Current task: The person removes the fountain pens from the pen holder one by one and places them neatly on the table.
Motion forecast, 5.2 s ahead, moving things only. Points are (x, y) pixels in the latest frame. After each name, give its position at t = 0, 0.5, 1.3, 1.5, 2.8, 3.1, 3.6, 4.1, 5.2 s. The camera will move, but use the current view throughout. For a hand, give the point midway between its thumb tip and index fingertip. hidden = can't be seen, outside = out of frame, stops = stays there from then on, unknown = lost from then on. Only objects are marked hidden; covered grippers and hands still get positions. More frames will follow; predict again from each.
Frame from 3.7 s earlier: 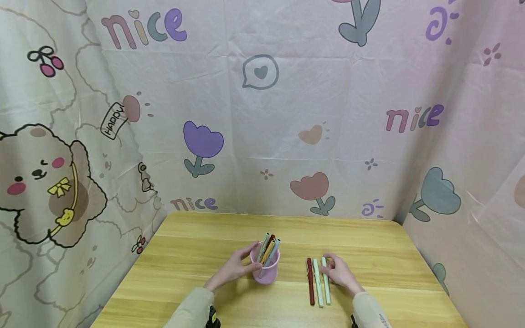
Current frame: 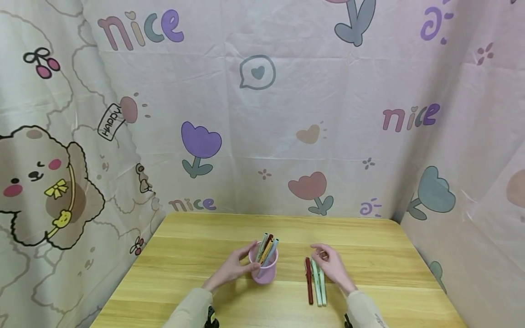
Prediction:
light blue fountain pen: (271, 254) (271, 254) (271, 255) (271, 255) (275, 252) (278, 249) (286, 244) (301, 239) (330, 260)
right hand: (308, 255) (283, 250) (271, 248) (270, 249) (279, 243) (283, 240) (293, 235) (309, 230) (325, 237)

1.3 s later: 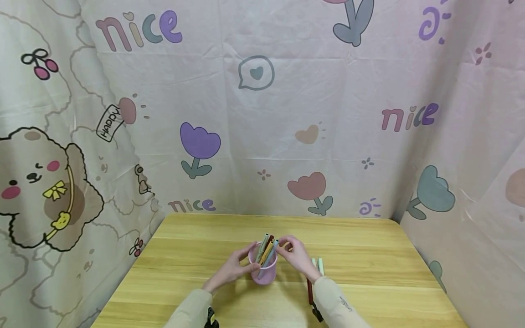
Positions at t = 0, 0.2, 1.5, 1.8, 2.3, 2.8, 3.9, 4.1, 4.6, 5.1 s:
light blue fountain pen: (271, 255) (271, 255) (275, 253) (278, 250) (286, 244) (301, 239) (330, 260) (333, 262) (336, 271) (334, 277)
right hand: (271, 248) (270, 249) (278, 244) (283, 240) (292, 236) (308, 230) (325, 237) (326, 240) (330, 254) (329, 260)

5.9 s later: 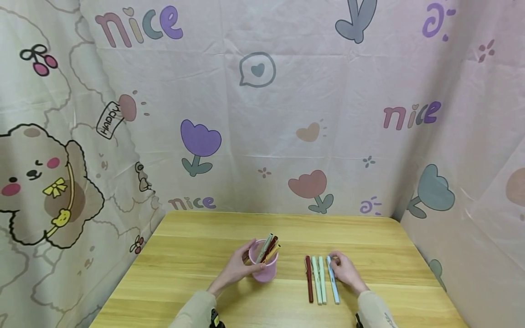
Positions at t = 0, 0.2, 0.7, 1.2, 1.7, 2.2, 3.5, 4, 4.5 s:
right hand: (327, 263) (327, 263) (323, 264) (323, 265) (323, 265) (323, 264) (286, 252) (273, 252) (270, 253)

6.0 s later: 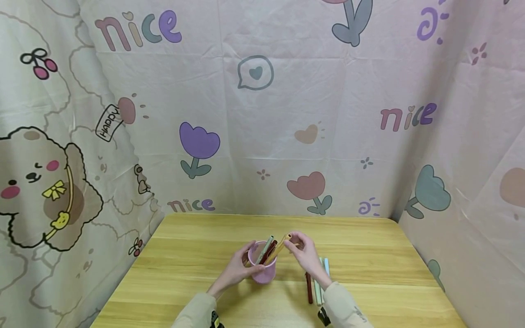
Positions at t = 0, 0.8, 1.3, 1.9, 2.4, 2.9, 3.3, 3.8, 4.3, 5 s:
yellow fountain pen: (276, 251) (292, 239) (312, 239) (328, 258) (333, 268) (335, 274) (335, 276) (335, 279) stops
right hand: (280, 243) (298, 232) (313, 232) (327, 241) (330, 253) (331, 259) (331, 260) (331, 263) (330, 266) (331, 268)

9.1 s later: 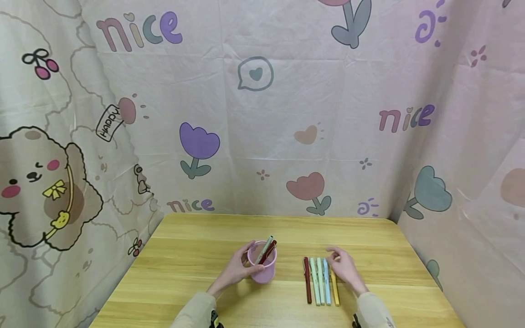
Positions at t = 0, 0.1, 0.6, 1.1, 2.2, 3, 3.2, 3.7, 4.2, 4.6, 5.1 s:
dark red fountain pen: (267, 253) (267, 253) (267, 253) (267, 253) (267, 254) (268, 256) (268, 256) (271, 257) (274, 253) (277, 248) (283, 243)
right hand: (323, 258) (321, 257) (307, 255) (286, 252) (268, 247) (268, 252) (268, 252) (270, 248) (275, 244) (280, 240) (286, 235)

